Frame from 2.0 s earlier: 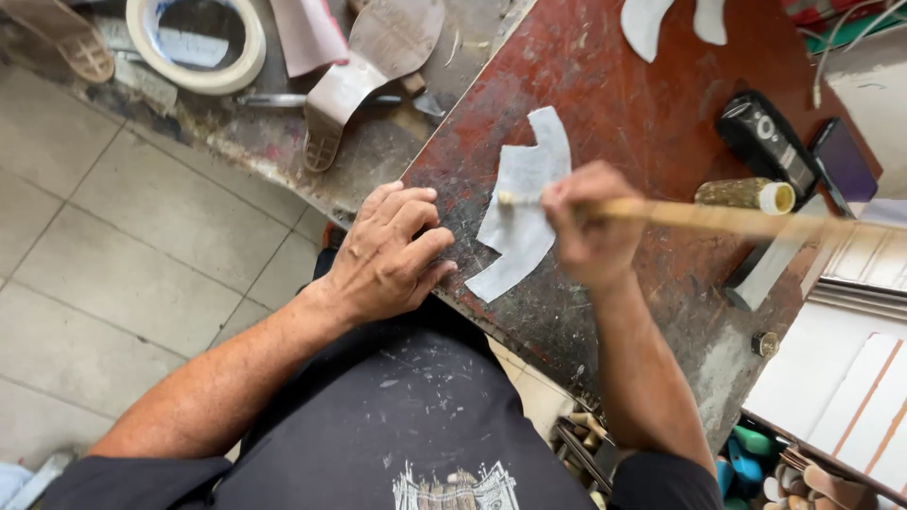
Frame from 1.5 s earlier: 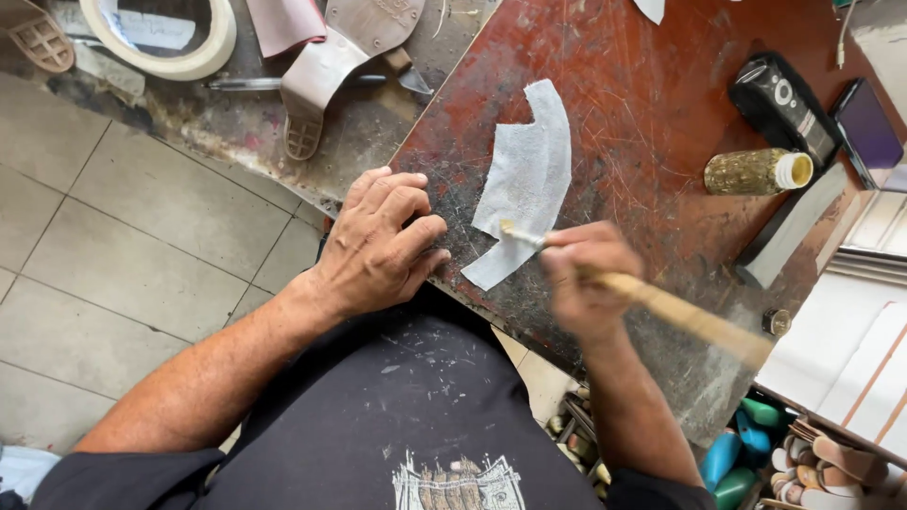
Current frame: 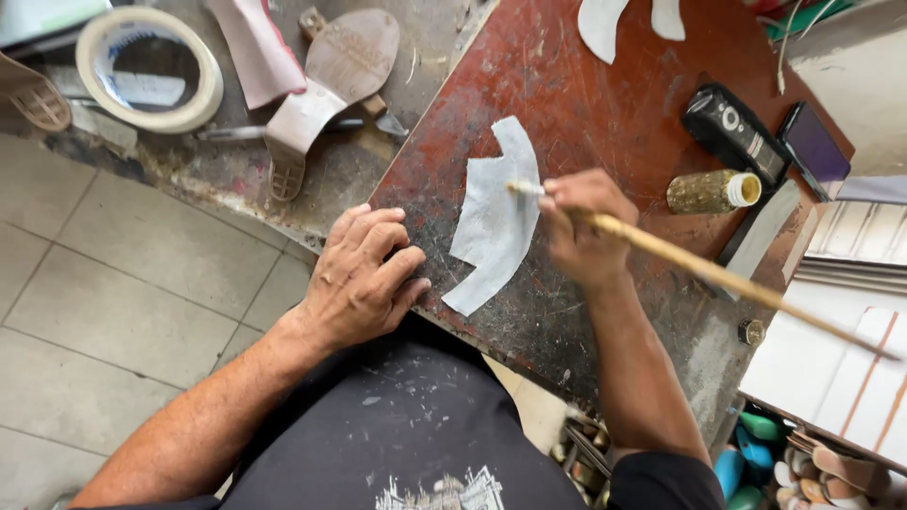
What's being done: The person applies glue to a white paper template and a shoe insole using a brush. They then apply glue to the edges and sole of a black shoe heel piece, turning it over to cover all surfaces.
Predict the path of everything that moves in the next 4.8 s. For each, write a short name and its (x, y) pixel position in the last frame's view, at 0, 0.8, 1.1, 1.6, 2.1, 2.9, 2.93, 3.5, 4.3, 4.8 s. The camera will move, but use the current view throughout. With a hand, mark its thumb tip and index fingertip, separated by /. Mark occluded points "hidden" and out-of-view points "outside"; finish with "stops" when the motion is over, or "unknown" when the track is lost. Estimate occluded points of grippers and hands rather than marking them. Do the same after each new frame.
long wooden glue brush: (701, 268) (687, 141) (684, 157) (633, 271) (626, 432) (586, 273) (587, 273) (597, 252) stops
curved white notched template piece: (497, 217) (497, 217) (497, 217) (497, 217) (497, 217) (489, 238) (489, 236) (496, 243) (472, 80) outside
left hand: (432, 277)/(417, 259) (432, 280)/(418, 260) (433, 279)/(418, 263) (412, 269)/(414, 261) (407, 259)/(410, 252) (514, 179)/(519, 176) (515, 179)/(519, 177) (543, 192)/(565, 189) outside outside
right hand: (541, 198)/(554, 204) (544, 110)/(565, 119) (504, 140)/(526, 144) (511, 212)/(518, 237) (492, 323)/(499, 345) (586, 322)/(606, 314) (586, 323)/(604, 314) (552, 325)/(561, 301) (537, 112)/(549, 103) outside

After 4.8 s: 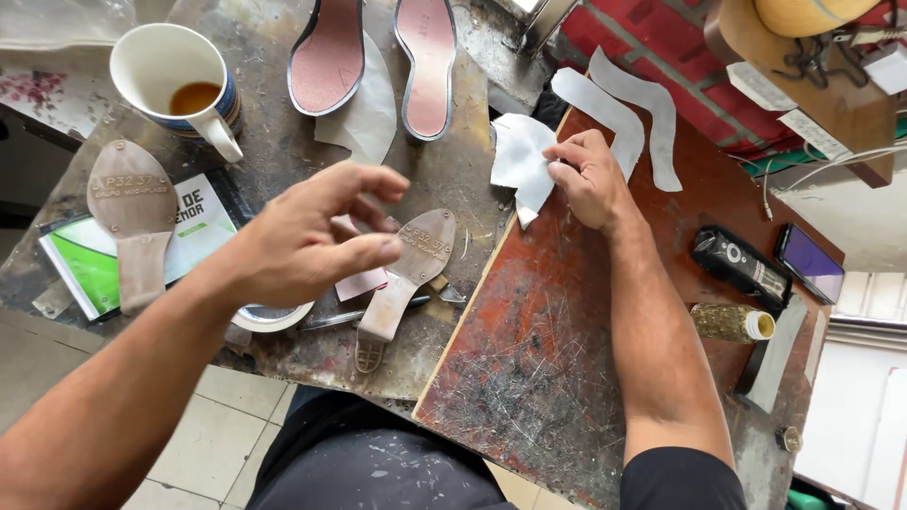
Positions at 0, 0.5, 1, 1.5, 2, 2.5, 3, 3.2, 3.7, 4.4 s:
curved white notched template piece: (523, 159) (523, 160) (512, 250) (550, 303) (558, 431) (594, 397) (557, 295) (503, 249) (381, 61) (364, 51)
left hand: (395, 250)/(407, 192) (355, 335)/(361, 263) (507, 286)/(496, 277) (515, 314)/(521, 319) (549, 449)/(565, 348) (590, 386)/(622, 331) (539, 294)/(560, 237) (463, 249)/(482, 192) outside (326, 70)/(329, 36)
right hand: (554, 167)/(541, 162) (537, 178)/(537, 165) (531, 234)/(545, 227) (574, 275)/(591, 272) (553, 419)/(548, 422) (633, 408)/(631, 380) (636, 281)/(642, 275) (581, 229)/(584, 222) (481, 81)/(485, 71) (374, 170)/(355, 168)

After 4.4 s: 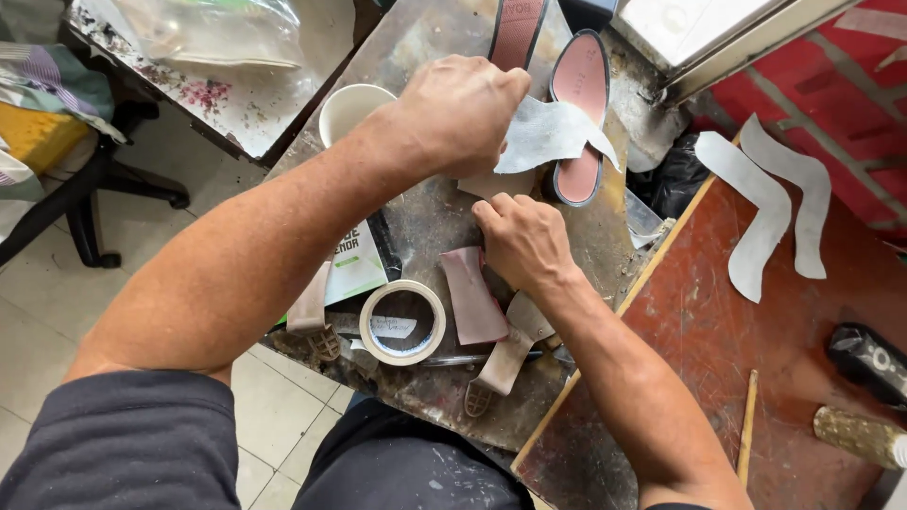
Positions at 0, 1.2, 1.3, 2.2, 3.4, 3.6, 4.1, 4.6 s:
curved white notched template piece: (546, 133) hidden hidden (541, 196) stops
curved white notched template piece: (496, 184) outside outside (623, 469) (672, 465) (704, 502) (704, 480) (710, 489)
left hand: (493, 138)/(501, 106) outside outside (638, 416)/(662, 409) outside/(631, 461) outside/(642, 470) (635, 505)/(637, 482) (681, 487)/(687, 416)
right hand: (507, 224)/(490, 221) outside outside (650, 433)/(649, 414) (684, 426)/(684, 420) (708, 440)/(712, 428) outside/(678, 503) outside

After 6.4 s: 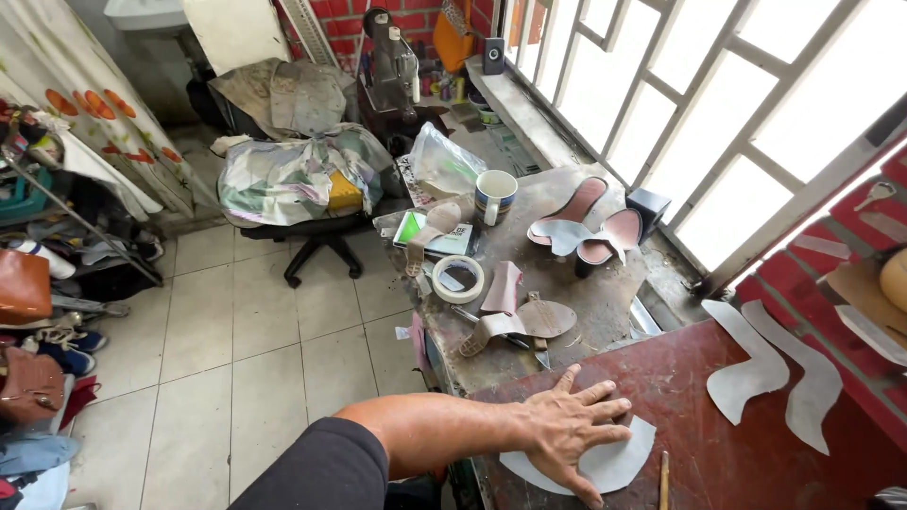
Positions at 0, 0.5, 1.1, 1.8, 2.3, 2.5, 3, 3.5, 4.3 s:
long wooden glue brush: (663, 489) (663, 489) (663, 489) (675, 454) outside outside outside outside (574, 258)
left hand: (601, 507)/(633, 432) (599, 501)/(633, 434) outside/(631, 436) outside/(636, 473) outside/(651, 461) outside/(702, 476) outside outside (520, 490)/(574, 443)

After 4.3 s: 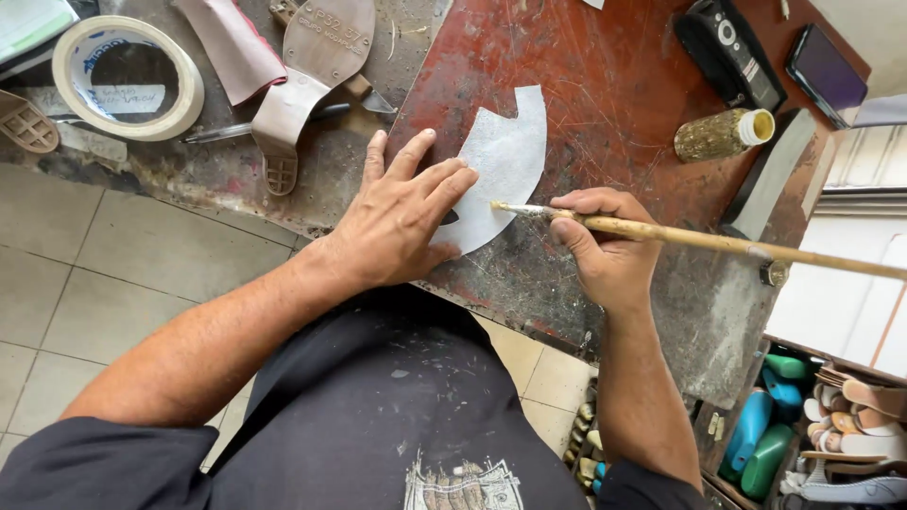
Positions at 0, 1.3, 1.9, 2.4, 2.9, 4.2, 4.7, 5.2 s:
long wooden glue brush: hidden hidden outside hidden (605, 149) (498, 255) (384, 148) (405, 246)
left hand: (453, 254)/(472, 174) (443, 254)/(467, 174) (445, 254)/(469, 175) (438, 234)/(470, 176) (421, 237)/(461, 176) (401, 212)/(458, 165) (398, 210)/(452, 172) (395, 203)/(451, 168)
right hand: (557, 218)/(576, 207) (571, 107)/(595, 110) (580, 87)/(596, 90) (560, 191)/(581, 200) (501, 253)/(522, 258) (500, 236)/(518, 246) (502, 248)/(518, 256) (461, 269)/(454, 284)

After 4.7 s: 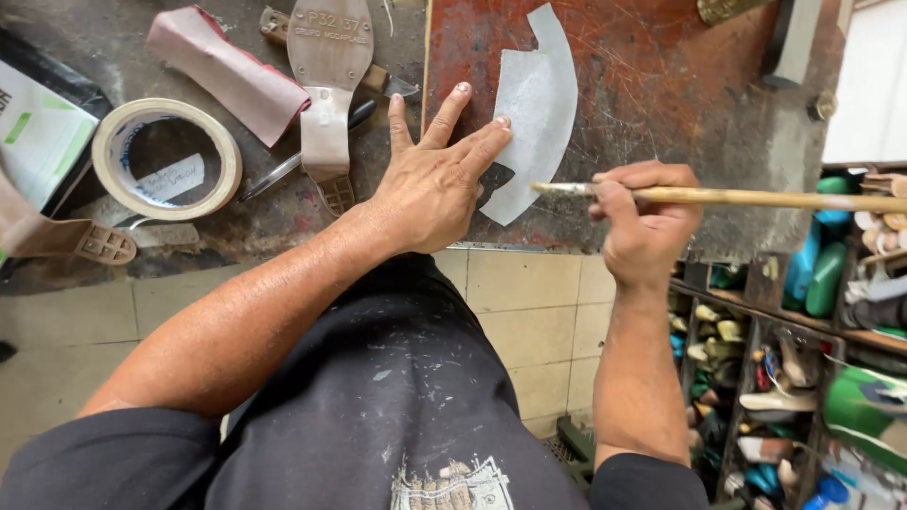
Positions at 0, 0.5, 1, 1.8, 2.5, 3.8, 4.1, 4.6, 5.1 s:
long wooden glue brush: (737, 197) (702, 287) (790, 182) (760, 36) (753, 39) (772, 84) (750, 224) (738, 260) (730, 303)
left hand: (466, 187)/(507, 131) (463, 183)/(506, 127) (499, 215)/(509, 131) (498, 211)/(509, 128) (498, 213)/(509, 131) (498, 215)/(510, 129) (495, 215)/(508, 128) (481, 224)/(513, 134) (485, 211)/(510, 131)
right hand: (590, 188)/(612, 191) (561, 224)/(564, 241) (639, 125)/(648, 134) (607, 4)/(630, 10) (592, 7)/(615, 11) (585, 125)/(608, 134) (582, 145)/(594, 158) (552, 211)/(568, 223) (574, 240)/(584, 256)

